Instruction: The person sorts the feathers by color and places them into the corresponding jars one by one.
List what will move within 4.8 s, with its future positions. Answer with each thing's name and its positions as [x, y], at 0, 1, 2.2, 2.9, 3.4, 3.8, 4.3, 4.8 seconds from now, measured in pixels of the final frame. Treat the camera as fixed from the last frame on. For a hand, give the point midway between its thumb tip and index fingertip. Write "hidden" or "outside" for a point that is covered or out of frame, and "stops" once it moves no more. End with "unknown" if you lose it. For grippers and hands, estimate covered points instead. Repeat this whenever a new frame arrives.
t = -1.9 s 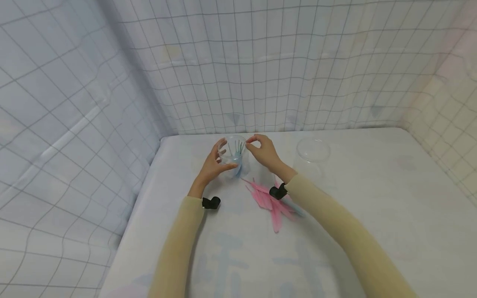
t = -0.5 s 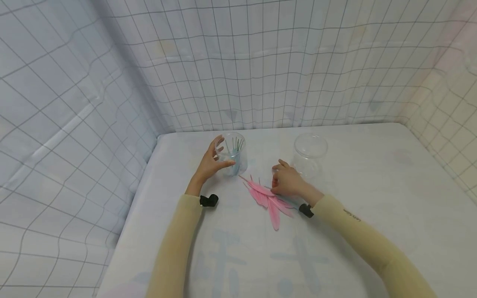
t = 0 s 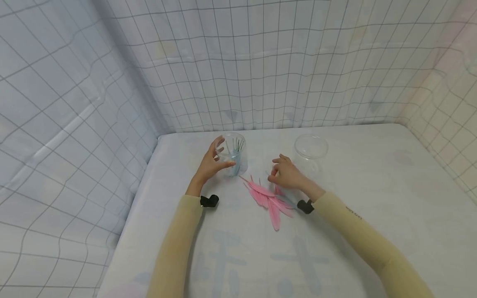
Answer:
light blue feather: [282, 193] [245, 133] hidden hidden hidden hidden hidden hidden
light blue feather: [288, 202] [288, 202] [288, 202] [287, 202] [283, 196] [270, 166] [250, 136] [239, 135]
right hand: [264, 179] [239, 118] [252, 166] [267, 193] [263, 181] [252, 149] [246, 115] [236, 114]

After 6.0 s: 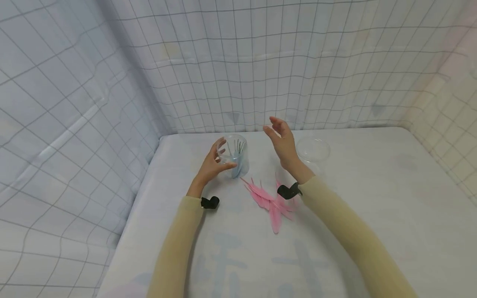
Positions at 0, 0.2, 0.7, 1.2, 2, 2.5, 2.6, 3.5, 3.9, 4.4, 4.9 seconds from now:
pink feather: [259, 191] [259, 191] [259, 191] [259, 191] [259, 191] [259, 191] [259, 191] [259, 191] [261, 191] [264, 186] [285, 146]
left hand: [222, 151] [222, 150] [222, 151] [222, 150] [222, 150] [221, 150] [221, 150] [239, 175] [235, 178] [236, 177] [255, 130]
right hand: [259, 123] [268, 122] [307, 127] [314, 147] [305, 154] stops

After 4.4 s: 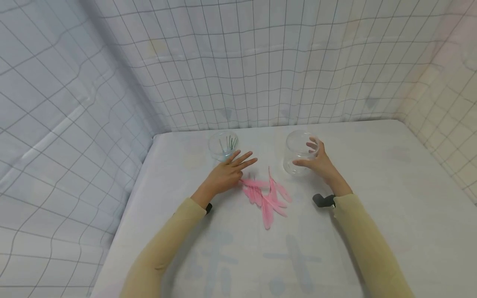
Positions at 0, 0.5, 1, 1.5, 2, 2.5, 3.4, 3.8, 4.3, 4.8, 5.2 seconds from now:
pink feather: [256, 184] [275, 142] [300, 140] [297, 148] stops
pink feather: [250, 195] [250, 195] [250, 195] [250, 195] [250, 195] [250, 195] [253, 195] [259, 163] [304, 145] hidden hidden
left hand: [228, 175] [244, 127] [279, 109] [276, 126] [238, 175] [233, 188] [230, 189] [239, 155] [280, 129] [266, 153] [247, 177]

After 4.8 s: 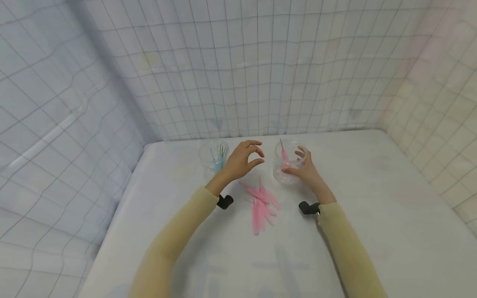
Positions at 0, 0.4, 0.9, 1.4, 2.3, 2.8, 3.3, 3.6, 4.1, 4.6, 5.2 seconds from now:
pink feather: [254, 192] [254, 192] [255, 192] [255, 194] [282, 148] hidden hidden hidden hidden hidden hidden
pink feather: hidden hidden hidden hidden [261, 193] [261, 193] [261, 193] [261, 193] [260, 192] [271, 156] [286, 158]
left hand: [255, 160] [237, 184] [237, 186] [235, 189] [262, 132] [260, 148] [241, 180] [238, 189] [238, 188] [246, 150] [264, 137]

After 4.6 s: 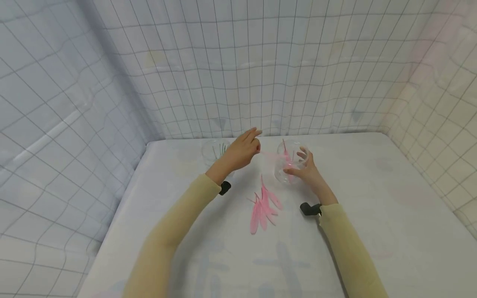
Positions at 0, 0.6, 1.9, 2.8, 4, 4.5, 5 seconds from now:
pink feather: [274, 156] [289, 158] hidden hidden hidden hidden hidden
pink feather: [274, 199] [274, 199] [272, 196] [275, 188] hidden hidden hidden
pink feather: hidden hidden [270, 197] [276, 191] [280, 190] stops
left hand: [249, 150] [267, 138] [252, 181] [250, 178] [265, 146] [258, 178] [258, 185]

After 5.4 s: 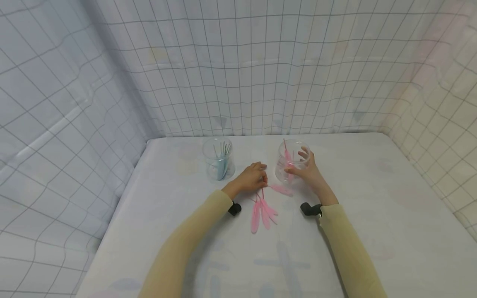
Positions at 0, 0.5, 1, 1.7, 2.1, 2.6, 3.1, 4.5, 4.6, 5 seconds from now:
pink feather: [280, 190] [278, 179] [284, 153] hidden hidden hidden hidden hidden hidden hidden
pink feather: [255, 217] [255, 217] [255, 217] [255, 217] [255, 217] [255, 217] [259, 214] [278, 152] [280, 149] [289, 157]
left hand: [258, 184] [257, 174] [261, 144] [267, 149] [254, 169] [254, 191] [250, 194] [257, 144] [259, 139] [272, 139]

